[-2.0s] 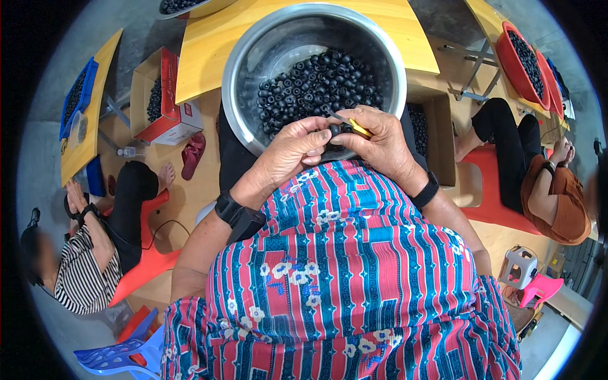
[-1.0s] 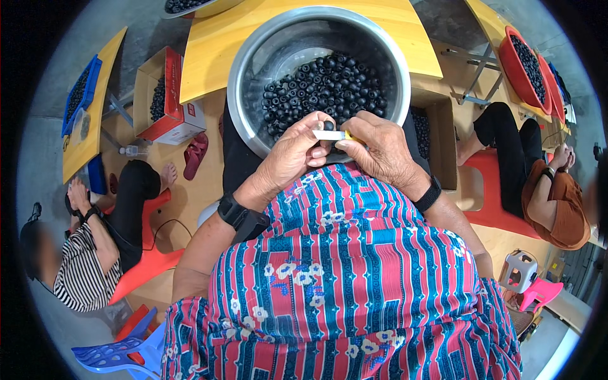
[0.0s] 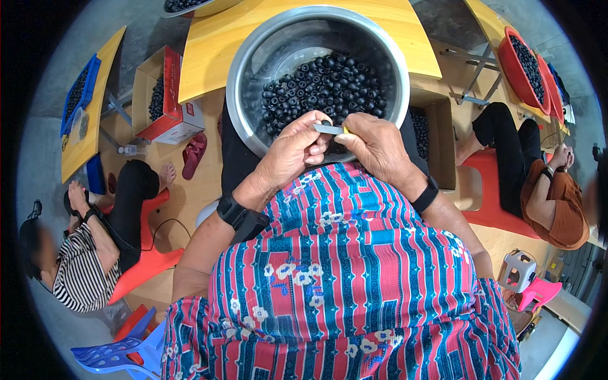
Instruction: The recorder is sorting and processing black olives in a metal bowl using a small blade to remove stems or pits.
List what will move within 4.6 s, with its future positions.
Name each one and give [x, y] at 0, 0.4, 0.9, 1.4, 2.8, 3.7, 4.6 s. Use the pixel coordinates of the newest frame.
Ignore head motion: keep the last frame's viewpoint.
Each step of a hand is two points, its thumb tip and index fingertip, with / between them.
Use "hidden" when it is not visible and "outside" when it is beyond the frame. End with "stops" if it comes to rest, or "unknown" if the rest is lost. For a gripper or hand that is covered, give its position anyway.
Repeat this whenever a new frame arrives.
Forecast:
small yellow-handled knife: [342, 130] [341, 126] [353, 108] [348, 132] [376, 111] [355, 126] [342, 132]
black olive: hidden hidden hidden hidden [321, 132] [336, 132] [327, 123]
left hand: [318, 123]/[330, 129] [314, 122]/[326, 126] [319, 121]/[330, 128] [318, 124]/[329, 125] [319, 135]/[323, 126] [329, 127]/[337, 133] [317, 122]/[330, 126]
right hand: [337, 139]/[351, 137] [337, 132]/[350, 131] [350, 119]/[356, 122] [344, 140]/[328, 117] [362, 118]/[359, 101] [344, 138]/[342, 118] [339, 143]/[348, 135]

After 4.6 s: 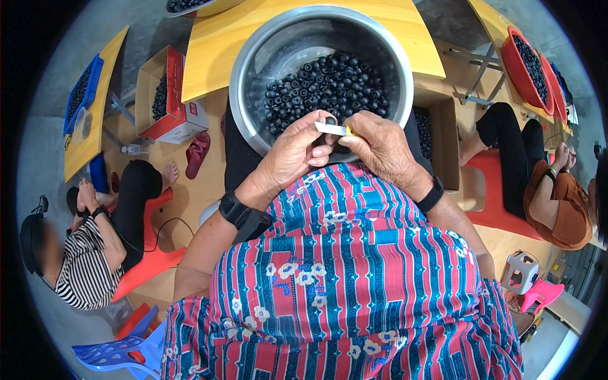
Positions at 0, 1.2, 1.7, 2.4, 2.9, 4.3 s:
small yellow-handled knife: [345, 131] [354, 111] [345, 130] [345, 126] [351, 123] [385, 104]
right hand: [342, 142]/[350, 133] [352, 120]/[360, 121] [343, 137]/[354, 135] [341, 137]/[353, 134] [341, 135]/[336, 108] [369, 110]/[371, 87]

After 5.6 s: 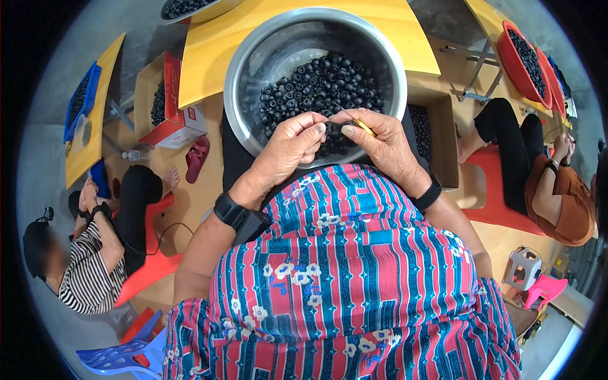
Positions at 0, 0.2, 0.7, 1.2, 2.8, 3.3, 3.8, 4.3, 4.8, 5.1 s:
small yellow-handled knife: [357, 122] [357, 123] [356, 124] [345, 133] [345, 126] [341, 132] [340, 128] [341, 127] [338, 129] [345, 117]
black olive: [330, 127] [335, 134] [341, 132] [326, 125] [322, 124] [324, 124] [323, 121] [324, 124] [326, 111] [340, 110]
black olive: hidden hidden hidden [315, 145] [314, 142] [315, 144] [313, 142] [317, 143] [311, 137] [325, 130]
left hand: [320, 124]/[329, 124] [330, 133]/[336, 136] [331, 130]/[343, 132] [316, 122]/[329, 125] [313, 120]/[327, 122] [316, 123]/[327, 124] [315, 120]/[329, 124] [317, 121]/[331, 120] [318, 104]/[328, 109] [329, 109]/[336, 111]
right hand: [344, 131]/[337, 121] [343, 135]/[335, 123] [338, 142]/[338, 124] [340, 143]/[349, 135] [344, 131]/[343, 122] [339, 140]/[348, 133] [338, 137]/[349, 131] [335, 136]/[331, 111] [341, 136]/[335, 103] [349, 126]/[343, 101]

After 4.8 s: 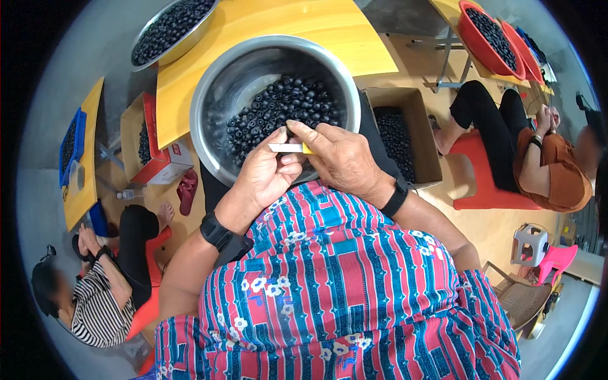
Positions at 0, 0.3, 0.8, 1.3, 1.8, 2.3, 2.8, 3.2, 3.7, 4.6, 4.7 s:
small yellow-handled knife: [301, 148] [306, 136] [319, 127] [332, 117] [345, 109] [340, 114] [321, 135] [319, 139] [319, 139] [311, 152] [311, 152]
black olive: [288, 133] [301, 130] [381, 120] hidden hidden hidden hidden hidden hidden hidden hidden
black olive: [279, 160] [290, 151] [362, 135] hidden hidden hidden hidden hidden hidden hidden hidden
left hand: [281, 127]/[291, 131] [290, 131]/[298, 131] [377, 106]/[384, 116] [387, 99]/[391, 93] [280, 177]/[290, 160] [296, 175]/[298, 161] [289, 149]/[294, 142] [294, 151]/[306, 145] [295, 153]/[305, 150] [296, 158]/[301, 151] [297, 159]/[302, 152]
right hand: [306, 154]/[293, 124] [311, 144]/[301, 121] [310, 138]/[309, 120] [312, 129]/[310, 113] [336, 118]/[328, 105] [333, 124]/[326, 112] [309, 150]/[302, 134] [307, 158]/[301, 143] [310, 157]/[309, 143] [308, 164]/[318, 152] [308, 164]/[320, 153]

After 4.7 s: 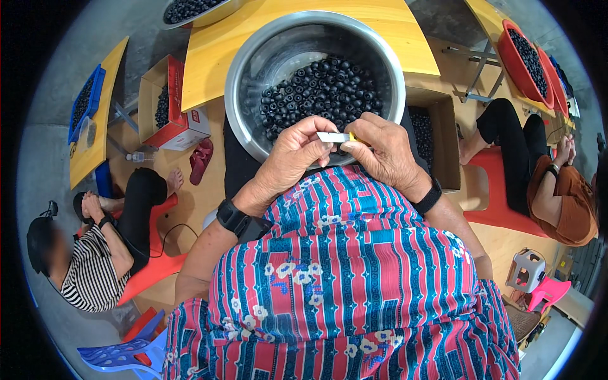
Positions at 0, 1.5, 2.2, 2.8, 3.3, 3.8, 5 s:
small yellow-handled knife: [347, 138] [346, 140] [370, 104] [367, 108] [364, 109] [364, 110] [357, 126]
left hand: [332, 142]/[337, 136] [323, 132]/[333, 130] [310, 121]/[321, 120] [330, 144]/[333, 130] [332, 143]/[333, 133] [328, 135]/[331, 123] [328, 129]/[345, 128]
right hand: [342, 149]/[355, 140] [341, 150]/[353, 140] [370, 115]/[369, 119] [368, 116]/[370, 121] [365, 116]/[366, 121] [364, 118]/[367, 122] [341, 143]/[343, 123]

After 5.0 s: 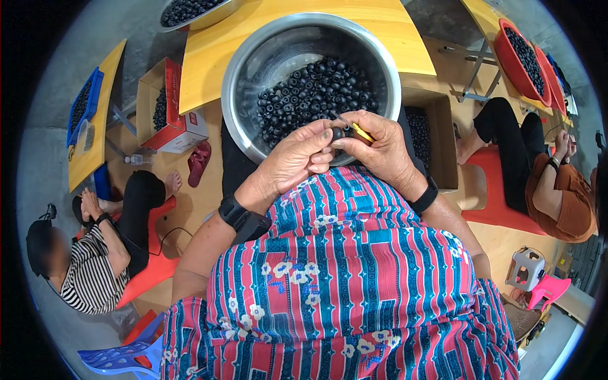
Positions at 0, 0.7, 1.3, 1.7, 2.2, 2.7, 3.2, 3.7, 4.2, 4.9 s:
small yellow-handled knife: [353, 126] [341, 135] [339, 130] [350, 113] [342, 134] [342, 134] [341, 132] [354, 126] [354, 142] [348, 137]
black olive: [337, 133] [326, 126] [325, 124] [325, 127] [326, 126] [327, 126] [327, 126] [329, 127] stops
right hand: [338, 143]/[339, 124] [339, 143]/[347, 135] [339, 136]/[349, 134] [353, 119]/[355, 123] [339, 142]/[347, 137] [338, 142]/[347, 135] [338, 140]/[346, 134] [340, 136]/[340, 115] [349, 137]/[341, 118] [339, 149]/[349, 134]

